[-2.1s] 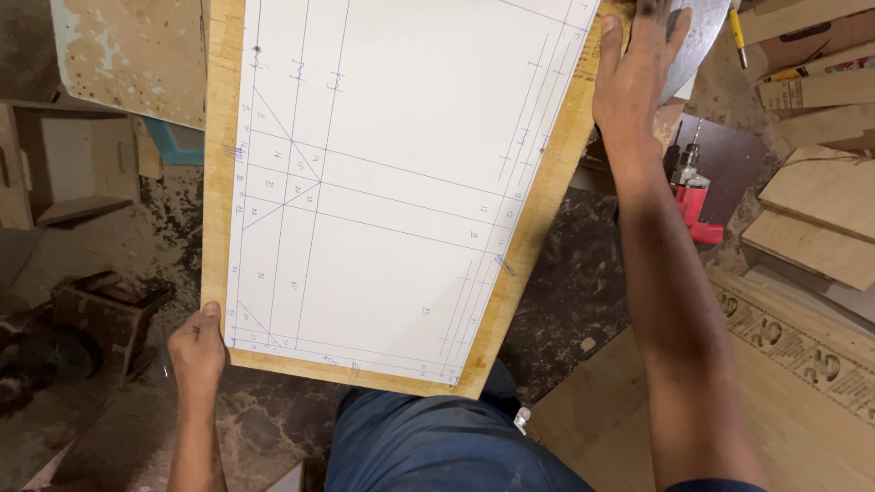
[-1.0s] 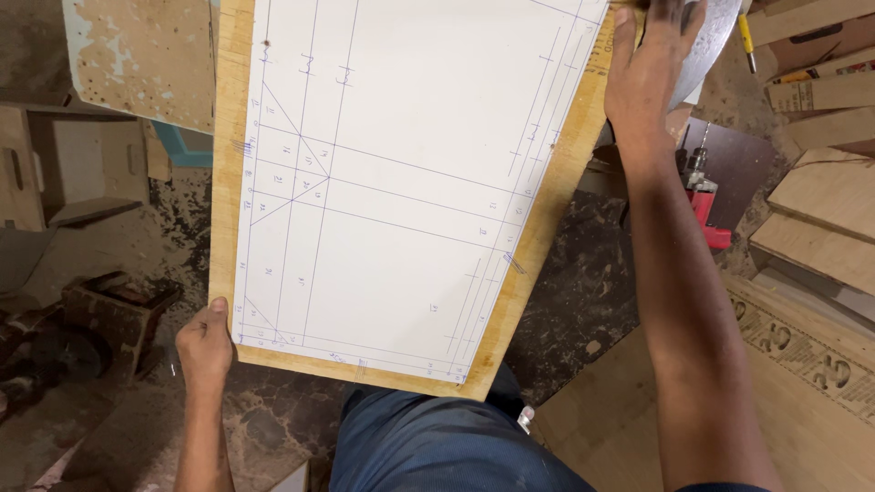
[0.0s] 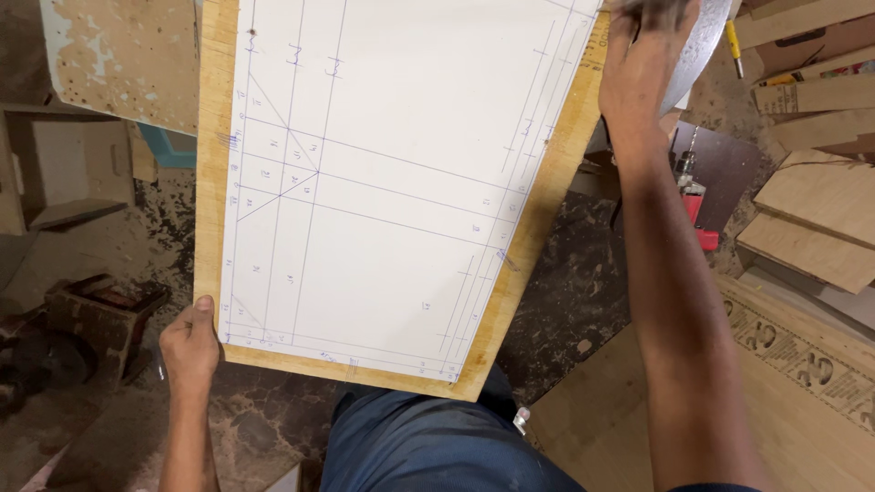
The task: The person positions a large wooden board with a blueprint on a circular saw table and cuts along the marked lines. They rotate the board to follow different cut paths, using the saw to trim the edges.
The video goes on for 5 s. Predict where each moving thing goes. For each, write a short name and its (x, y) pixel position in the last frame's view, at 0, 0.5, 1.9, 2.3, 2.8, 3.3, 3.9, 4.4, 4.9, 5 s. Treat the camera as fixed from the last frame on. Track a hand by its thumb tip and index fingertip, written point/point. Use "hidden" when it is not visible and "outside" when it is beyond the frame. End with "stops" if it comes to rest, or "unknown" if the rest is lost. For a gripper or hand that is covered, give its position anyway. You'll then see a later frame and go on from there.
wooden board with white paper blueprint: (395, 105) (396, 102) (401, 91) (402, 88) (408, 90) (405, 77) (410, 74) (411, 69) (415, 65) (412, 60)
left hand: (204, 298)/(218, 315) (206, 298)/(218, 313) (207, 295)/(222, 313) (208, 291)/(224, 310) (207, 290)/(219, 306) (203, 286)/(218, 301) (206, 285)/(221, 301) (204, 280)/(220, 295) (204, 278)/(219, 293) (198, 275)/(213, 290)
right hand: (627, 17)/(625, 8) (621, 4)/outside (621, 1)/outside outside outside outside outside outside outside outside

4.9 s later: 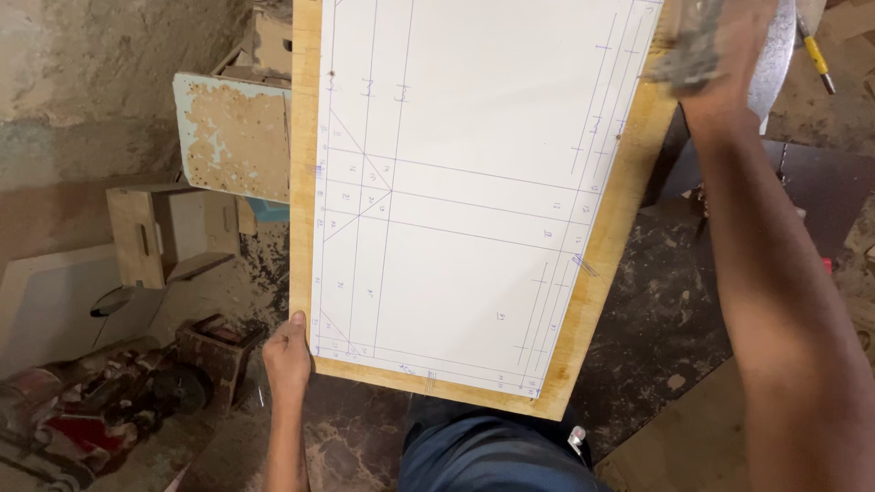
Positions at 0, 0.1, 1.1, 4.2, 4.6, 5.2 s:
wooden board with white paper blueprint: (473, 116) (471, 112) (469, 106) (484, 84) (480, 126) (482, 144)
left hand: (298, 316)/(309, 329) (293, 313)/(304, 326) (287, 308)/(300, 319) (311, 292)/(322, 312) (318, 327)/(326, 343) (328, 340)/(337, 351)

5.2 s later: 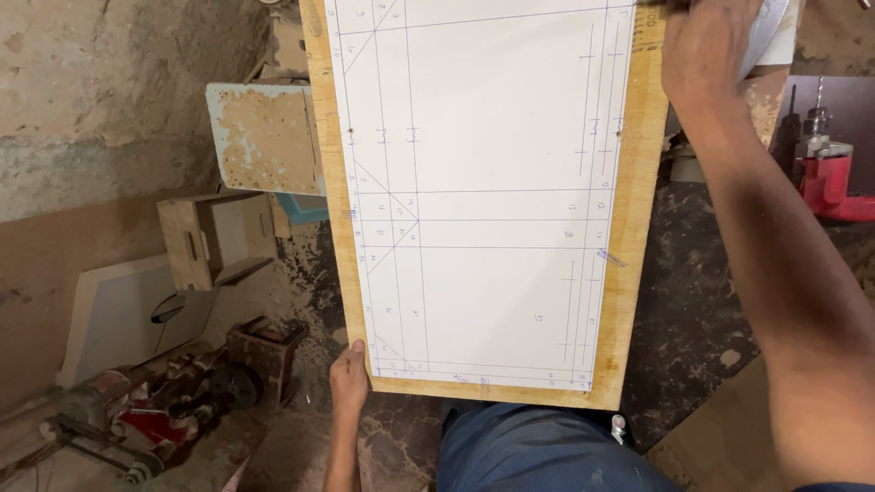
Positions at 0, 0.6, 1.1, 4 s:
wooden board with white paper blueprint: (485, 137) (496, 150) (522, 142) (719, 143)
left hand: (358, 342)/(368, 352) (390, 367)/(402, 374) (457, 390)/(463, 396) (559, 42)/(547, 66)
right hand: (688, 13)/outside (690, 10)/(692, 24) unknown

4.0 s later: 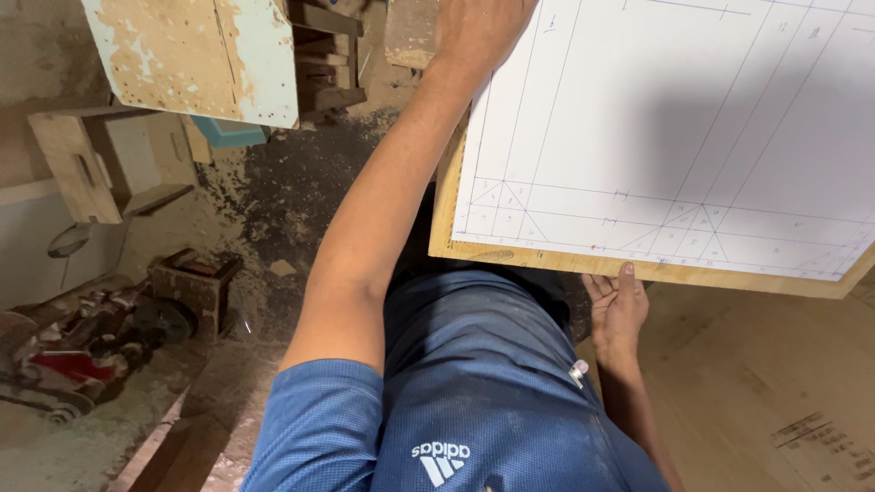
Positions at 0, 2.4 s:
left hand: outside/(513, 2) outside

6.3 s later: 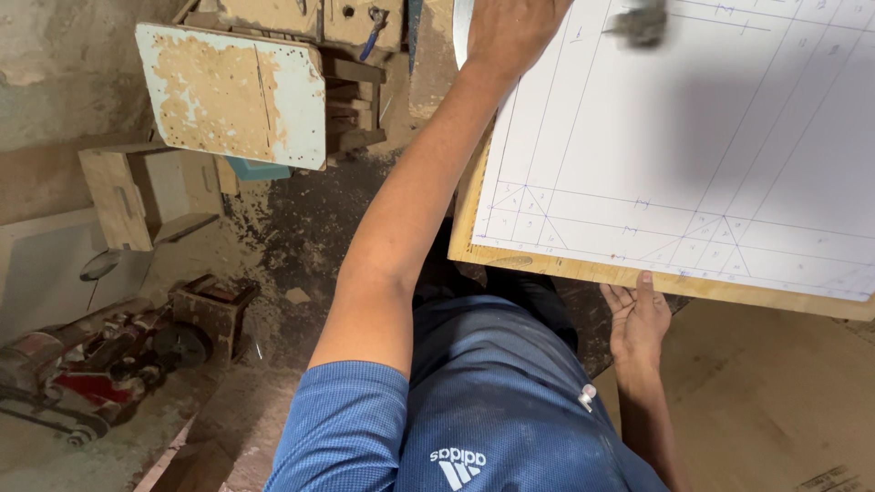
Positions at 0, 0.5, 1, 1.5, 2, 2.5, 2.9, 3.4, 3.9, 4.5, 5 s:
wooden board with white paper blueprint: (690, 112) (685, 109) (692, 95) (697, 96) (700, 92) (701, 93) (700, 85) (701, 81) (697, 84) (706, 69) (711, 66)
left hand: outside/(546, 3) (559, 13)/outside (555, 99)/(549, 42) (555, 98)/(548, 43) (556, 94)/(550, 40) (559, 90)/(554, 35) unknown
right hand: (647, 273)/(631, 270) (652, 271)/(635, 268) (655, 259)/(639, 259) (662, 257)/(647, 256) (663, 256)/(646, 251) (659, 257)/(643, 252) (665, 253)/(649, 249) (666, 249)/(650, 247) (669, 244)/(654, 247) (668, 236)/(651, 235) (669, 236)/(653, 233)

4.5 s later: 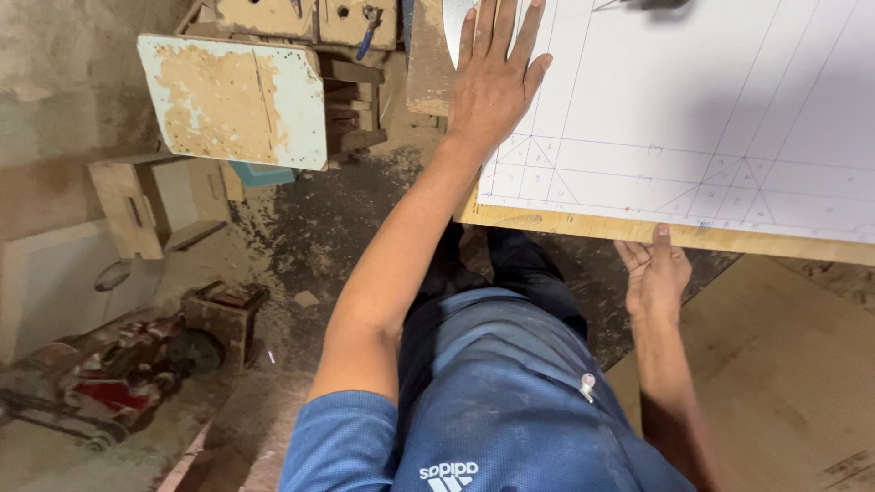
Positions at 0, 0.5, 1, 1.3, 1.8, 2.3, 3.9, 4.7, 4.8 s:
wooden board with white paper blueprint: (694, 53) (700, 49) (695, 56) (695, 52) (698, 49) (706, 43) (715, 43) (725, 29) (723, 27)
right hand: (663, 225)/(646, 224) (664, 224)/(648, 222) (660, 227)/(645, 228) (666, 223)/(650, 226) (664, 224)/(648, 222) (670, 220)/(652, 219) (672, 213)/(656, 213) (673, 208)/(657, 210) (674, 206)/(659, 209)

